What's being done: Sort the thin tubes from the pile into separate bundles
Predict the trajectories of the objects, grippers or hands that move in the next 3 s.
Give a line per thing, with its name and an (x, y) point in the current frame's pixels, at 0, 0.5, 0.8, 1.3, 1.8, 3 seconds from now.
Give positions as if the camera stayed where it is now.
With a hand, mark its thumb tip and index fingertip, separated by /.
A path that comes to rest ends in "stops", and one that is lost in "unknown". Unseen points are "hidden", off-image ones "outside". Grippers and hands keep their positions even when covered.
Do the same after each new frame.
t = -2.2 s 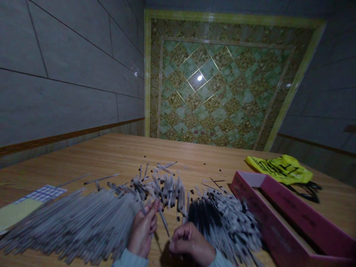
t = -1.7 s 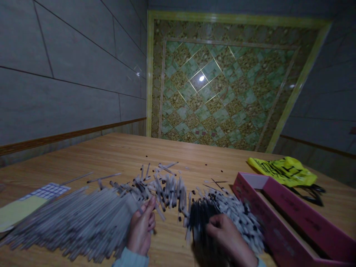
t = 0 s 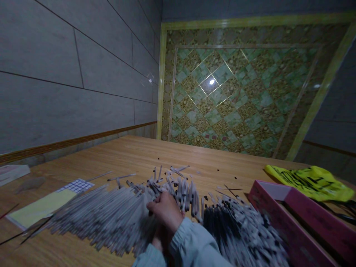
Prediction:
right hand: (152, 206)/(152, 212) (166, 201)/(165, 205) (236, 198)/(232, 197) (255, 208)/(247, 204) (196, 220)/(195, 223) (201, 224)/(197, 233)

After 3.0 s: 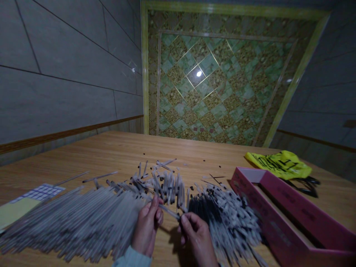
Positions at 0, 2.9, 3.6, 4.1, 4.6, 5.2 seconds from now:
translucent pen tube: (166, 210) (171, 199) (166, 203) (162, 204) stops
left hand: (157, 197)/(162, 203) (159, 217)/(169, 227) (172, 206)/(174, 202) (170, 206)/(171, 204) stops
right hand: (183, 216)/(180, 225) (188, 213)/(184, 224) (184, 216)/(180, 227) (179, 220)/(179, 222) (180, 219)/(178, 228) (178, 222)/(178, 222)

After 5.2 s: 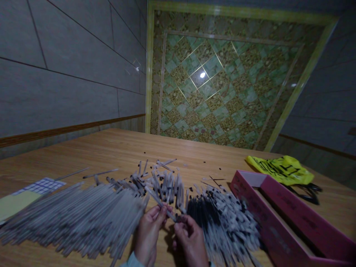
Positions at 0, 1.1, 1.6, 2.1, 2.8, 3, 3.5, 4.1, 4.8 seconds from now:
translucent pen tube: (161, 204) (160, 207) (160, 205) (155, 203) (166, 209) (166, 212) stops
thin black pen refill: hidden hidden (170, 220) (198, 226) hidden hidden hidden hidden hidden
left hand: (169, 207)/(170, 206) (163, 205)/(165, 206) (167, 205)/(167, 207) (158, 202)/(155, 195) (164, 203)/(167, 205) (164, 203)/(167, 209) (175, 212)/(175, 212) (175, 213)/(172, 213) (170, 210)/(171, 211)
right hand: (177, 222)/(176, 223) (183, 222)/(183, 226) (174, 227)/(175, 232) (203, 245)/(204, 252) (193, 211)/(192, 229) (184, 215)/(180, 239) (184, 227)/(181, 247) (176, 233)/(178, 247) (180, 236)/(183, 254)

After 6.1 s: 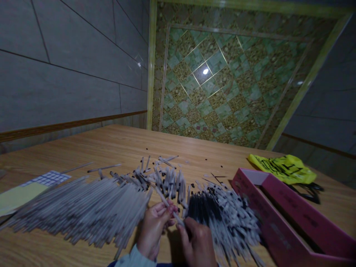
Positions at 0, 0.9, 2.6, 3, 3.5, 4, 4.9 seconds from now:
translucent pen tube: (169, 207) (168, 211) (147, 188) (124, 190) hidden hidden hidden
translucent pen tube: hidden hidden hidden hidden hidden (158, 191) (160, 202)
left hand: (177, 206)/(175, 204) (172, 207)/(170, 205) (149, 194)/(151, 184) (125, 202)/(130, 192) (144, 194)/(148, 186) (163, 201)/(168, 202) (163, 194)/(166, 195)
right hand: (178, 227)/(181, 240) (177, 230)/(178, 239) (232, 189)/(232, 191) (233, 193)/(235, 193) (167, 199)/(162, 197) (172, 191)/(170, 190) (175, 212)/(170, 224)

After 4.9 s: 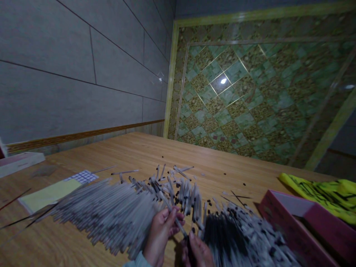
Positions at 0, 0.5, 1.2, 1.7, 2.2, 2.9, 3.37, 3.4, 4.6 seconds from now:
translucent pen tube: (175, 217) (176, 221) (176, 220) (175, 220) (174, 218) (174, 220) (170, 214) (170, 214) (159, 207)
thin black pen refill: hidden hidden hidden hidden hidden hidden (182, 227) (182, 227) (193, 238)
left hand: (178, 208)/(180, 210) (179, 208)/(181, 218) (179, 209)/(181, 217) (180, 209)/(180, 217) (179, 209)/(179, 217) (177, 208)/(178, 215) (171, 205)/(174, 210) (171, 205)/(173, 209) (159, 202)/(161, 200)
right hand: (190, 231)/(183, 245) (187, 236)/(183, 250) (186, 235)/(184, 249) (183, 240)/(185, 244) (184, 236)/(182, 245) (184, 242)/(186, 248) (191, 235)/(191, 245) (193, 235)/(191, 245) (201, 260)/outside

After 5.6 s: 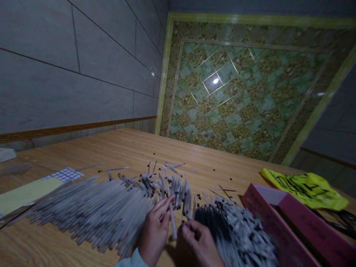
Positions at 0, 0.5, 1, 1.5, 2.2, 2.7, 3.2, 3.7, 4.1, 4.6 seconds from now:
translucent pen tube: (172, 217) (173, 216) (165, 207) (142, 196) (122, 195) hidden hidden hidden hidden hidden
small pen tip cap: hidden hidden hidden hidden hidden (189, 222) (246, 207) hidden hidden hidden
left hand: (171, 211)/(176, 197) (174, 209)/(178, 202) (169, 204)/(169, 216) (146, 192)/(150, 198) (119, 205)/(127, 195) (149, 200)/(154, 194) (176, 230)/(182, 234) (174, 231)/(175, 234) (173, 230)/(175, 234) (173, 233)/(178, 231)
right hand: (184, 225)/(183, 239) (182, 234)/(181, 257) (171, 238)/(169, 258) unknown

